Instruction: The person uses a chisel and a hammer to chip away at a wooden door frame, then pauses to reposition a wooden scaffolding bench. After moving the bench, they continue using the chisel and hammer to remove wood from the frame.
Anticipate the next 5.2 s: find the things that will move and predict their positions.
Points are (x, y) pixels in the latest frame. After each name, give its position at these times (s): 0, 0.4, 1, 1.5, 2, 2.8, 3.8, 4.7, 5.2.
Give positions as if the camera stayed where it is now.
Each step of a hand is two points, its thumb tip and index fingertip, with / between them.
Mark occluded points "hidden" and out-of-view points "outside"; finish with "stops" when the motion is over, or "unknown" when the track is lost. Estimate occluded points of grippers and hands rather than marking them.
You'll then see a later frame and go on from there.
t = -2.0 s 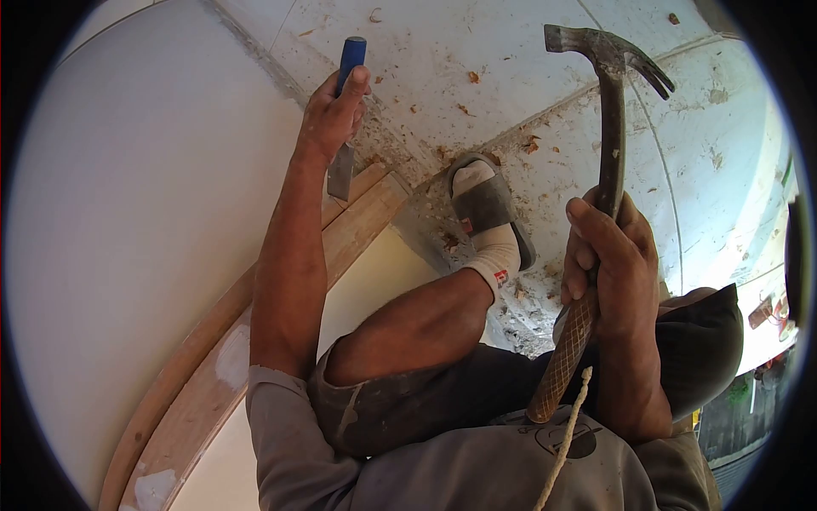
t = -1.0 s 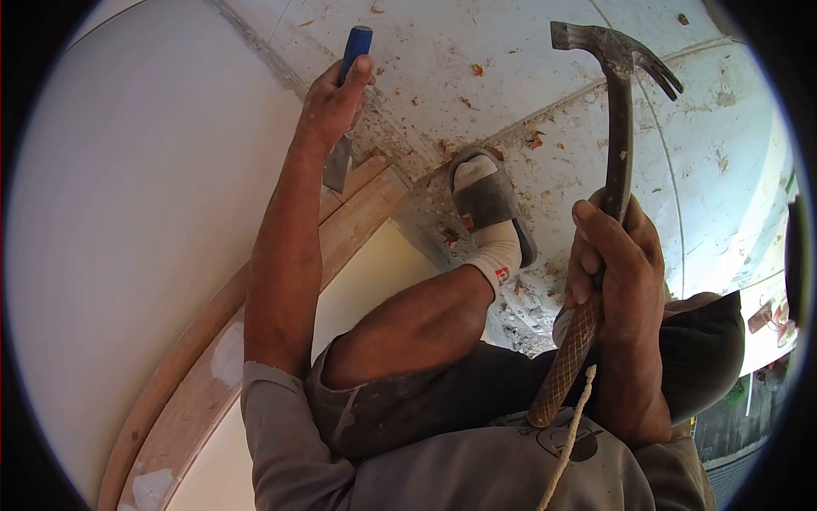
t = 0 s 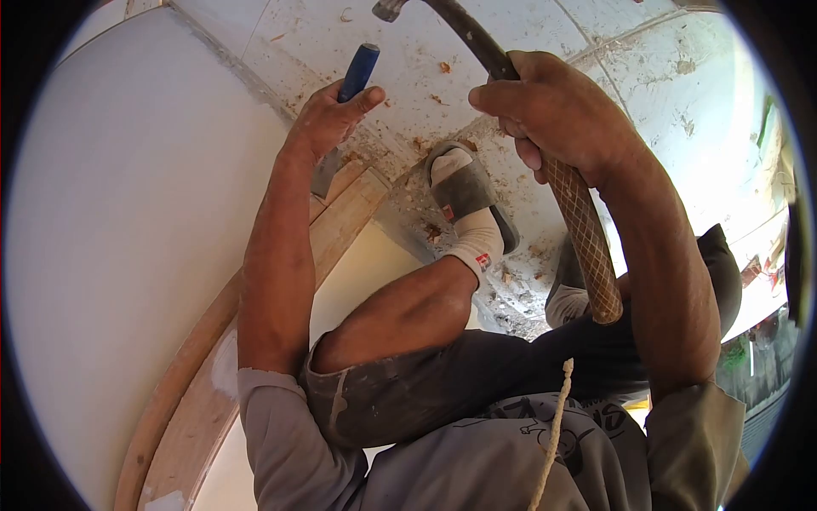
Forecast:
blue-handled chisel: (342, 120) (343, 118) (346, 119) (346, 120) (311, 115) (342, 118) (352, 125) (355, 129) (357, 129)
claw hammer: (521, 92) (536, 78) (532, 101) (525, 106) (542, 90) (547, 85) (572, 91) (621, 117) (620, 110)
left hand: (386, 95)/(365, 113) (384, 91)/(357, 108) (390, 94)/(357, 109) (392, 95)/(359, 114) (340, 55)/(322, 85) (391, 77)/(360, 98) (412, 95)/(371, 115) (416, 104)/(376, 114) (415, 107)/(373, 120)
right hand: (473, 94)/(512, 114) (484, 65)/(511, 85) (491, 103)/(516, 116) (491, 104)/(510, 114) (504, 76)/(525, 96) (512, 71)/(533, 95) (505, 100)/(523, 114) (568, 89)/(579, 110) (569, 88)/(570, 111)

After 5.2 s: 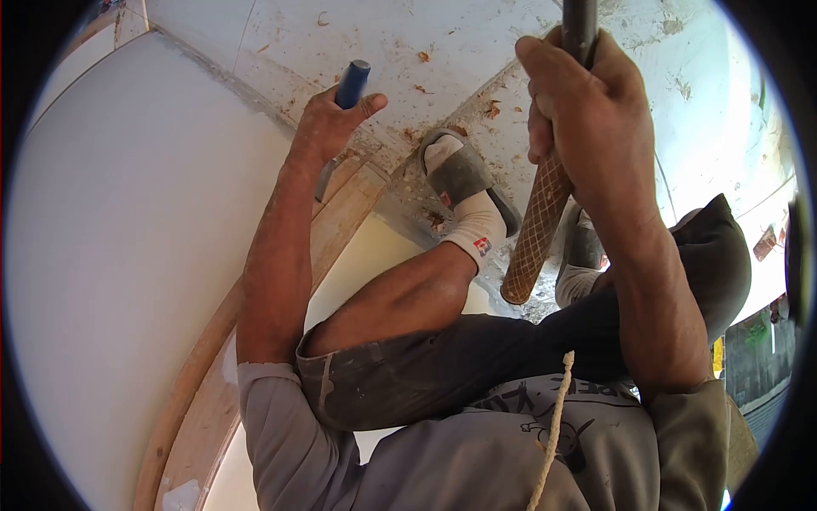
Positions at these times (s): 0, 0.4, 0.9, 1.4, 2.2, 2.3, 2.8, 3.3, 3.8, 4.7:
blue-handled chisel: (338, 129) (339, 129) (338, 129) (321, 123) (336, 129) (337, 128) (353, 134) (339, 119) (355, 114) (384, 157)
claw hammer: (577, 70) (605, 68) (519, 113) (510, 110) (510, 114) (510, 114) (512, 114) (512, 115) (514, 117) (494, 147)
left hand: (389, 100)/(355, 118) (389, 101)/(356, 119) (387, 98)/(352, 122) (361, 81)/(335, 106) (385, 95)/(357, 115) (388, 93)/(359, 113) (394, 97)/(373, 125) (356, 70)/(357, 109) (402, 86)/(376, 114) (437, 136)/(415, 137)
right hand: (514, 57)/(525, 81) (555, 25)/(563, 56) (490, 115)/(509, 126) (483, 112)/(503, 119) (485, 117)/(502, 125) (485, 116)/(504, 125) (489, 117)/(505, 125) (492, 124)/(506, 132) (488, 123)/(503, 137) (475, 190)/(489, 194)

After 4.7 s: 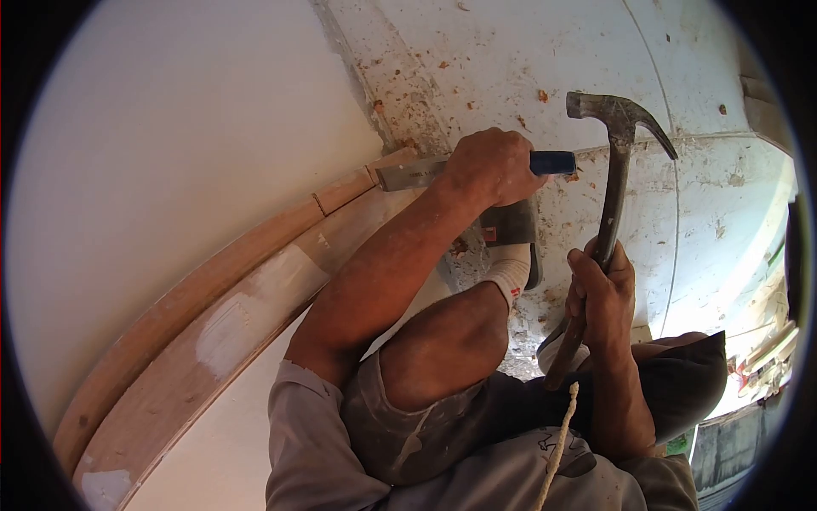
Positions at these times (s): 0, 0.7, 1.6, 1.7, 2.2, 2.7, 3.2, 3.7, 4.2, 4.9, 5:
blue-handled chisel: (477, 170) (464, 161) (462, 154) (462, 155) (461, 150) stops
claw hammer: (610, 224) (610, 224) (612, 224) (611, 223) (613, 239) (618, 244) (601, 248) (607, 237) (608, 237) (662, 238) (657, 234)
left hand: (543, 179)/(515, 167) (534, 168)/(503, 156) (536, 160)/(500, 150) (538, 164)/(501, 152) (508, 155)/(497, 147) (509, 162)/(502, 153) (509, 163)/(500, 152) (503, 157)/(500, 148) (508, 158)/(500, 150) (510, 147)/(503, 135) (514, 147)/(503, 137)
right hand: (578, 252)/(584, 259) (579, 252)/(587, 257) (583, 250)/(590, 257) (582, 250)/(589, 257) (580, 268)/(586, 273) (585, 270)/(590, 274) (570, 277)/(578, 281) (595, 260)/(601, 276) (573, 262)/(584, 271) (641, 240)/(638, 253) (633, 242)/(632, 255)

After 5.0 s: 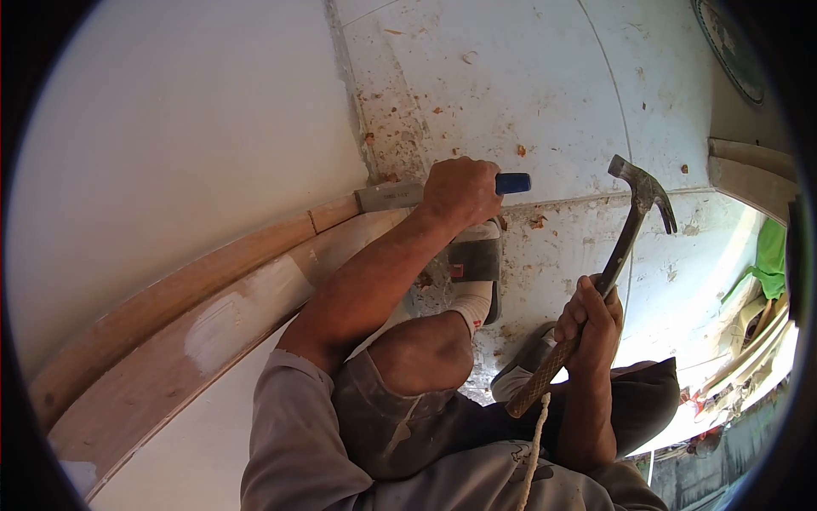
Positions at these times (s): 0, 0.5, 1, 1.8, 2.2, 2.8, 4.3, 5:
blue-handled chisel: (444, 190) (445, 190) (444, 188) (450, 158) (439, 164) (436, 161) (438, 173) (438, 172)
claw hammer: (610, 272) (628, 273) (606, 274) (589, 264) (593, 261) (599, 257) (641, 239) (607, 248)
left hand: (492, 194)/(484, 184) (491, 190)/(486, 182) (491, 187)/(486, 180) (501, 146)/(490, 139) (485, 151)/(476, 145) (485, 151)/(473, 144) (489, 167)/(479, 159) (486, 165)/(478, 159)
right hand: (589, 278)/(588, 289) (602, 278)/(601, 287) (582, 281)/(584, 290) (567, 274)/(570, 282) unknown

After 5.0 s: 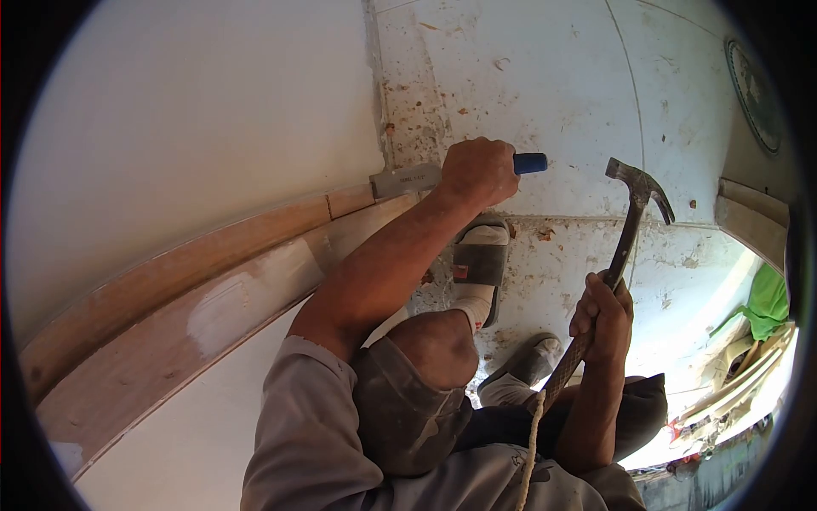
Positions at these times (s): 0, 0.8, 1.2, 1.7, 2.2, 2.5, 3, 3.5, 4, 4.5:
blue-handled chisel: (460, 174) (480, 183) (466, 186) (464, 189) (464, 196) (464, 194) (463, 192) (492, 144) (412, 125) (420, 121)
claw hammer: (615, 271) (616, 271) (616, 271) (623, 276) (613, 292) (580, 297) (606, 288) (623, 283) (602, 298) (626, 306)
left hand: (508, 174)/(500, 166) (536, 193)/(529, 178) (516, 193)/(508, 181) (513, 198)/(507, 185) (508, 204)/(507, 192) (510, 203)/(507, 192) (506, 198)/(503, 187) (540, 138)/(526, 129) (487, 61)/(435, 97) (518, 25)/(444, 12)

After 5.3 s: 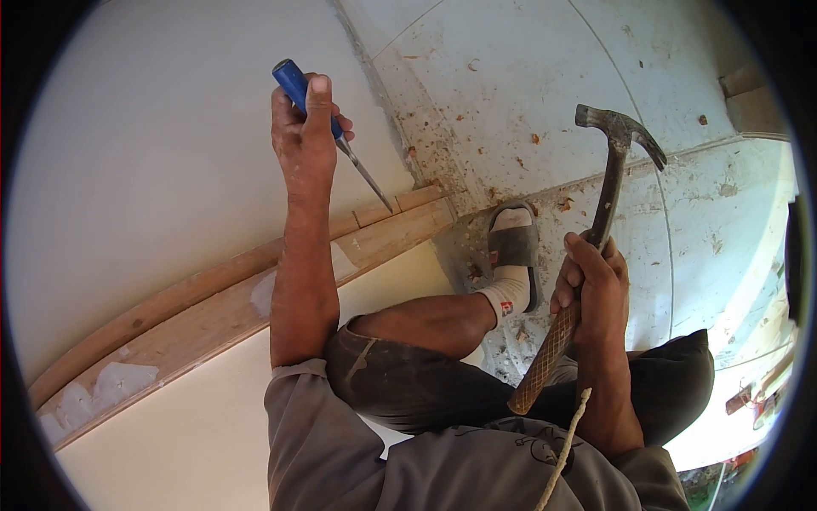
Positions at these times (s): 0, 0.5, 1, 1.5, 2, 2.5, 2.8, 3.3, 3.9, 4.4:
blue-handled chisel: (334, 135) (404, 161) (436, 192) (428, 192) (427, 192) (425, 191) (425, 192) (425, 193) (422, 190) (419, 186)
claw hammer: (597, 238) (594, 234) (613, 223) (595, 225) (594, 226) (596, 226) (596, 226) (599, 226) (610, 243) (617, 242)
left hand: (319, 75)/(319, 82) (467, 138)/(431, 128) (502, 193)/(470, 175) (495, 189)/(461, 174) (493, 189)/(466, 170) (495, 187)/(460, 173) (495, 189)/(459, 175) (496, 192)/(460, 174) (489, 184)/(456, 171) (490, 180)/(452, 168)
right hand: (575, 235)/(578, 250) (571, 238)/(573, 252) (574, 238)/(576, 257) (565, 239)/(566, 264) (566, 238)/(567, 261) (568, 240)/(568, 262) (567, 239)/(567, 264) (568, 243)/(569, 266) (564, 266)/(566, 287) (559, 276)/(563, 298)

